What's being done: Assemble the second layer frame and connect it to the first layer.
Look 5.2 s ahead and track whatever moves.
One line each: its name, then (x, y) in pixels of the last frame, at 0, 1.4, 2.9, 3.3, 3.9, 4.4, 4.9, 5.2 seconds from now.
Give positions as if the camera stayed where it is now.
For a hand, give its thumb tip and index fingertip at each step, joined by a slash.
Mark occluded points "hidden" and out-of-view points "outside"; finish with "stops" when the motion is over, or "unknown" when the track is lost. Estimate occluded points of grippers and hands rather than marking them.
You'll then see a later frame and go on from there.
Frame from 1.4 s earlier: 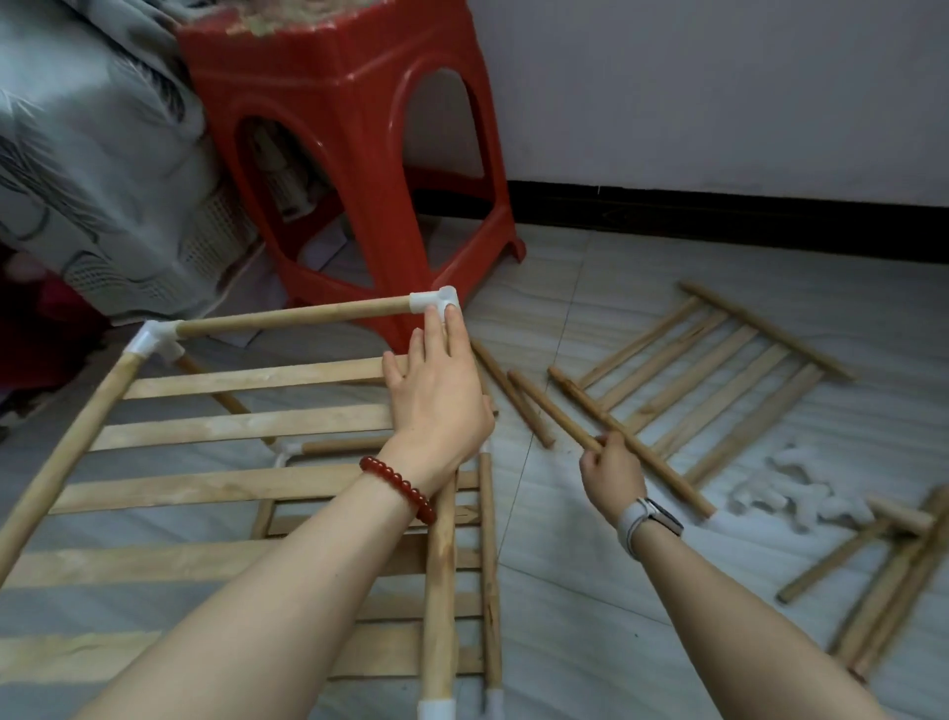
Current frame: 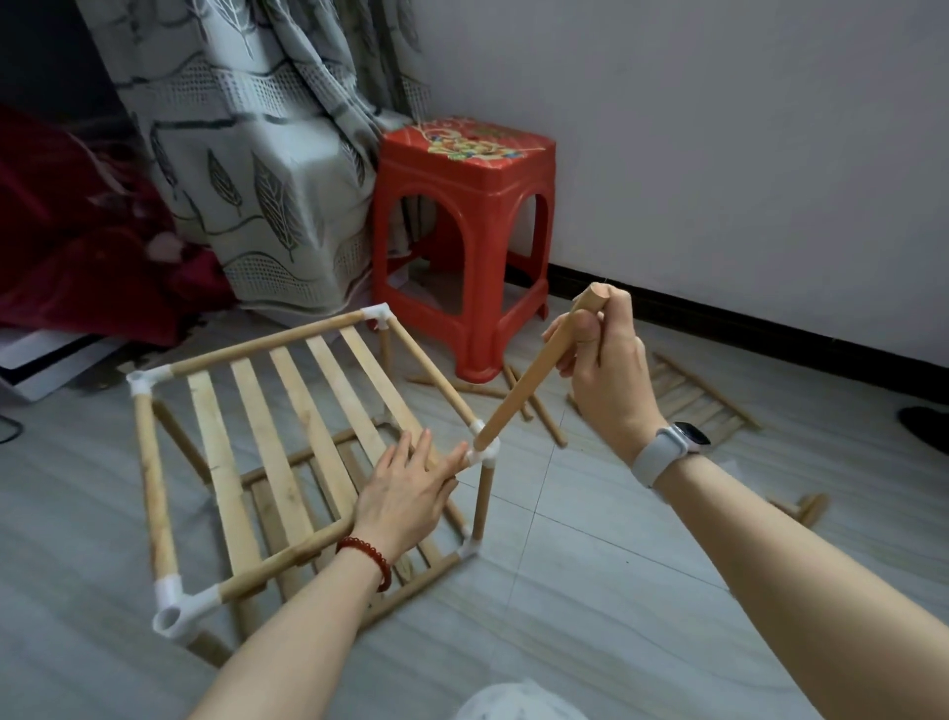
slatted wooden rack frame: (304, 453) (302, 445) (406, 445) (406, 445) (406, 445) (406, 445) (342, 448) (378, 430)
wooden dowel rod: (538, 368) (497, 353) hidden hidden (509, 351) (509, 351) (514, 337) (544, 289)
wooden dowel rod: (537, 405) hidden (546, 410) (561, 411) (713, 365) (494, 308) (359, 444) (472, 432)
wooden dowel rod: hidden hidden (519, 382) (529, 404) (695, 315) (297, 325) (196, 492) (417, 498)
white plastic corner connector: (380, 315) (380, 315) (380, 315) (380, 315) (380, 315) (380, 315) (377, 309) (345, 312)
left hand: (456, 475)/(464, 433) (447, 468)/(454, 436) (539, 423)/(532, 417) (531, 441)/(522, 416) (667, 366)/(670, 363) (270, 403)/(279, 427) (192, 558)/(209, 561) (411, 549)/(423, 565)
right hand: (580, 306)/(575, 307) (497, 330)/(488, 326) (560, 452)/(563, 442) (568, 456)/(571, 436) (687, 425)/(690, 417) (510, 406)/(536, 443) (403, 493)/(405, 494) (504, 483)/(504, 476)

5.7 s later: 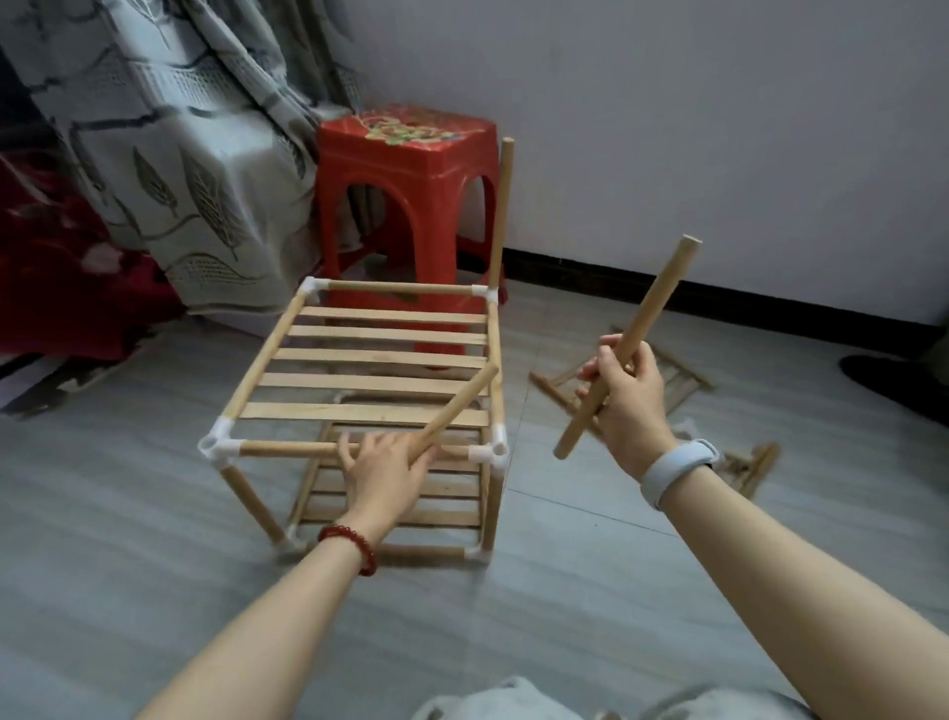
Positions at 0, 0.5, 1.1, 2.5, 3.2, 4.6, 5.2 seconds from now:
slatted wooden rack frame: (378, 393) (395, 416) (397, 412) (438, 405) (498, 406) (513, 416) (512, 413)
wooden dowel rod: (501, 212) (501, 214) (501, 214) (500, 212) (483, 198) (455, 217) (455, 217)
wooden dowel rod: (627, 346) (624, 348) (594, 351) (596, 353) (695, 263) (727, 255) (727, 255)
wooden dowel rod: (452, 411) (515, 420) (472, 408) (263, 406) (509, 361) (831, 416) (791, 414)
white plastic corner connector: (310, 288) (307, 306) (307, 306) (293, 304) (336, 378) (412, 457) (412, 457)
left hand: (434, 441)/(428, 439) (491, 445)/(490, 449) (454, 438)/(441, 409) (277, 420)/(283, 411) (532, 388)/(523, 379) (644, 499)/(591, 426) (644, 499)/(592, 426)
right hand: (603, 348)/(598, 344) (591, 359)/(591, 356) (565, 371)/(564, 376) (412, 474)/(391, 462) (597, 433)/(574, 406) (791, 385)/(794, 426) (738, 402)/(754, 438)

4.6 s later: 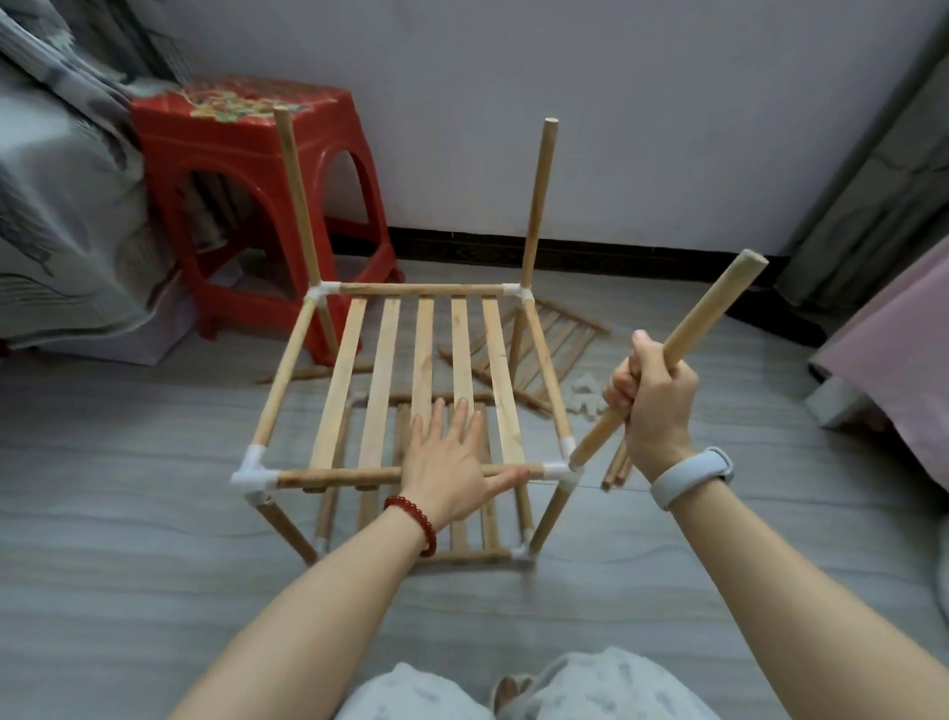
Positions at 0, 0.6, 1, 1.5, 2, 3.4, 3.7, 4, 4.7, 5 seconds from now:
wooden dowel rod: (667, 356) (631, 362) (631, 375) (620, 378) (653, 389) hidden hidden hidden hidden hidden
wooden dowel rod: (311, 374) (311, 374) (311, 374) (311, 374) (311, 374) (311, 374) (311, 374) (312, 374) (136, 429) (143, 360)
left hand: (527, 465)/(478, 401) (527, 465)/(479, 400) (525, 470)/(478, 404) (525, 467)/(476, 401) (536, 467)/(493, 411) (31, 497)/(25, 474) (179, 495)/(146, 474) (186, 488)/(143, 470) (105, 507)/(94, 495) (137, 469)/(154, 458)
right hand: (634, 332)/(637, 372) (588, 356)/(600, 390) (601, 365)/(602, 401) (592, 389)/(589, 391) (617, 393)/(618, 399) (157, 444)/(163, 430) (246, 418)/(247, 399) (282, 381)/(286, 366) (128, 428)/(123, 423) (96, 322)/(112, 322)

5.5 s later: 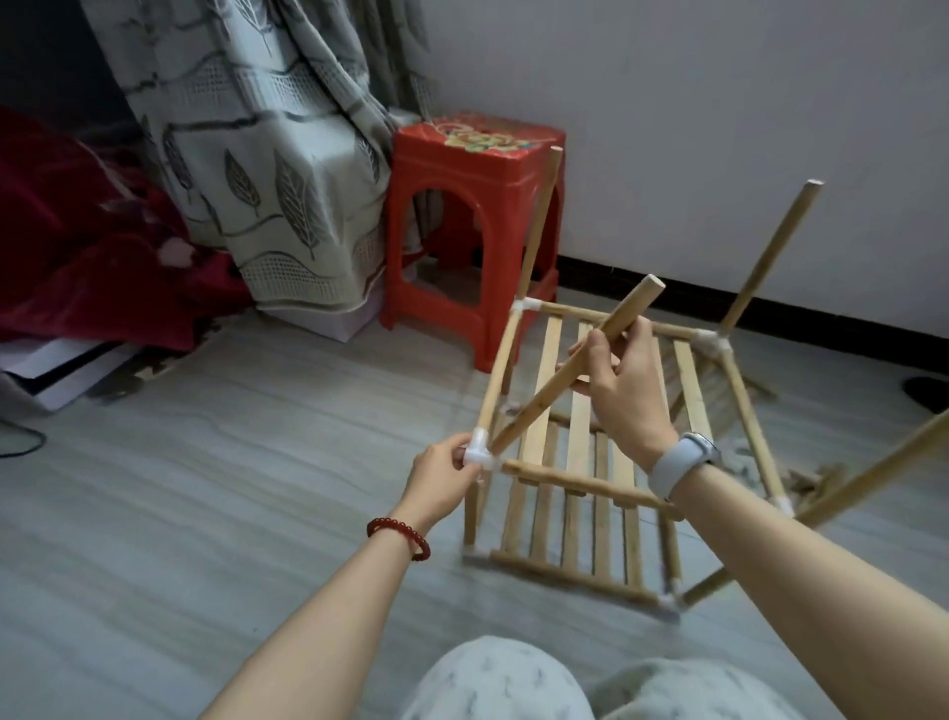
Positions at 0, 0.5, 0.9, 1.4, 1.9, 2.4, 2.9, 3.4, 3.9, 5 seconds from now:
slatted wooden rack frame: (623, 438) (619, 438) (633, 436) (635, 450) (634, 443) (632, 440) (635, 440) (647, 439) (645, 441) (656, 441)
wooden dowel rod: (575, 365) (671, 368) (624, 494) (587, 495) (598, 499) (674, 524) (652, 522) (670, 518) (591, 511) (612, 515)
white plastic corner connector: (480, 454) (519, 492) (521, 499) (523, 489) (523, 489) (550, 508) (544, 495) (546, 484) (544, 469) (544, 469)
left hand: (480, 459)/(485, 441) (515, 469)/(524, 487) (521, 442)/(532, 455) (522, 418)/(529, 426) (520, 416)/(537, 430) (555, 518)/(554, 492) (531, 483)/(524, 503) (546, 533)/(545, 437) (526, 413)/(533, 436) (538, 411)/(546, 440)
right hand: (592, 328)/(597, 329) (686, 306)/(677, 289) (555, 489)/(555, 479) (517, 504)/(545, 500) (542, 505)/(541, 500) (609, 513)/(590, 493) (576, 533)/(570, 512) (590, 530)/(576, 509) (499, 527)/(537, 508) (538, 525)/(571, 527)

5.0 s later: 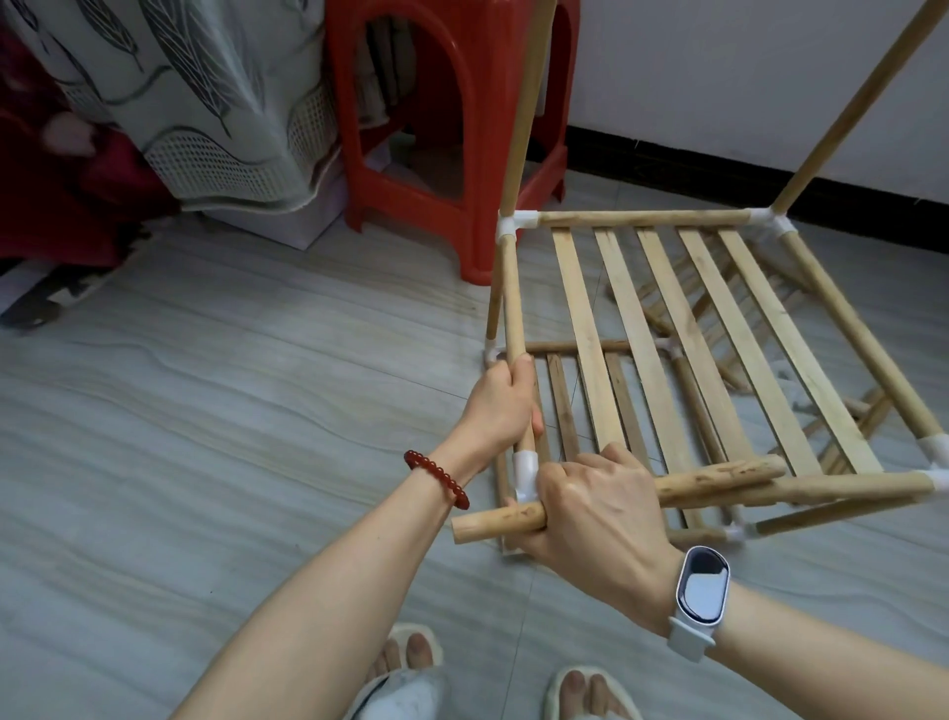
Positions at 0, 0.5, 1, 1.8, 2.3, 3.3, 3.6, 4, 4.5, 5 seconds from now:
slatted wooden rack frame: (675, 364) (677, 366) (679, 366) (655, 353) (647, 341) (655, 344) (660, 355) (672, 352) (687, 352) (684, 355)
wooden dowel rod: (620, 497) (642, 484) (509, 338) (495, 314) (526, 314) (614, 484) (619, 484) (590, 431) (638, 452) (640, 457)
white plastic corner connector: (525, 477) (525, 477) (518, 493) (482, 478) (491, 474) (505, 484) (521, 492) (525, 455) (509, 470) (526, 484)
left hand: (524, 350)/(535, 389) (515, 362)/(536, 397) (531, 439)/(541, 470) (521, 462)/(521, 495) (555, 467)/(544, 458) (522, 518)/(529, 524) (536, 522)/(523, 491) (518, 474)/(522, 454) (475, 448)/(499, 454) (498, 443)/(512, 466)
right hand: (519, 511)/(563, 520) (550, 497)/(547, 492) (496, 334)/(509, 346) (487, 306)/(500, 315) (484, 307)/(503, 327) (493, 530)/(540, 492) (538, 512)/(549, 519) (533, 440)/(543, 428) (576, 446)/(586, 464) (587, 450)/(591, 462)

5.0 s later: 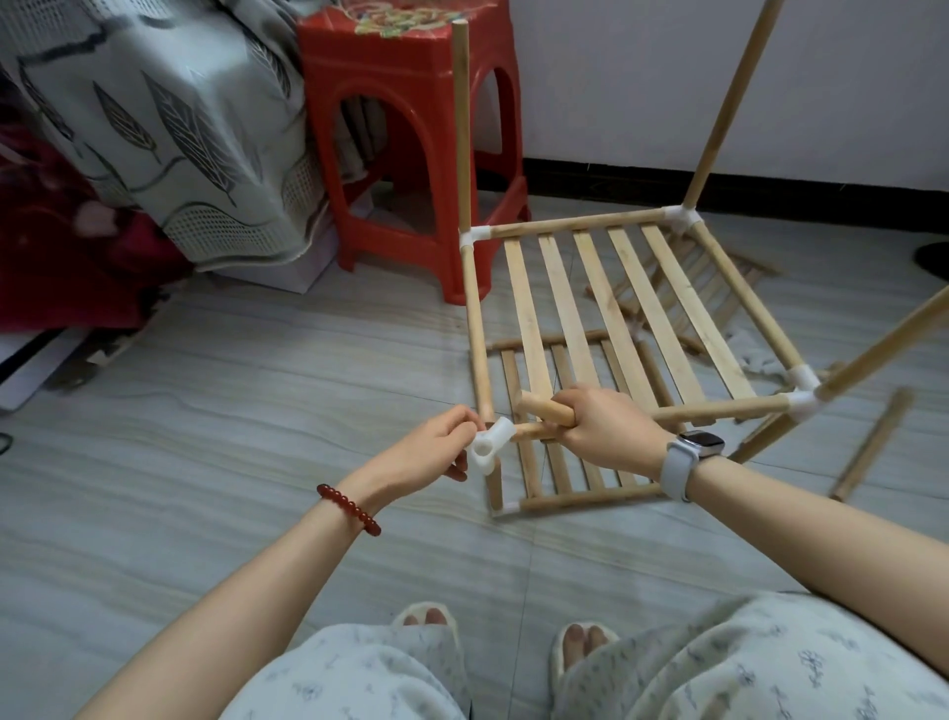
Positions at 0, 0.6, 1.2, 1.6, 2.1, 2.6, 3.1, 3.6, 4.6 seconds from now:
slatted wooden rack frame: (608, 334) (610, 333) (610, 332) (607, 332) (606, 336) (610, 335) (607, 329) (603, 332) (643, 325)
wooden dowel rod: (586, 419) (589, 421) (638, 426) (637, 431) (642, 440) (662, 420) (605, 422) (602, 426) (776, 416)
white plastic corner connector: (491, 442) (503, 447) (490, 437) (490, 434) (518, 442) (497, 445) (497, 445) (497, 445) (647, 466)
left hand: (473, 421)/(485, 437) (496, 416)/(510, 431) (495, 426)/(480, 404) (496, 422)/(475, 407) (520, 443)/(517, 436) (470, 391)/(464, 379) (496, 380)/(509, 398) (490, 383)/(508, 405) (609, 434)/(603, 415)
right hand: (544, 419)/(548, 428) (541, 427)/(541, 422) (546, 426)/(527, 422) (555, 428)/(532, 422) (567, 441)/(538, 428) (548, 452)/(533, 415) (514, 460)/(525, 442) (519, 459)/(503, 430) (727, 427)/(717, 410)

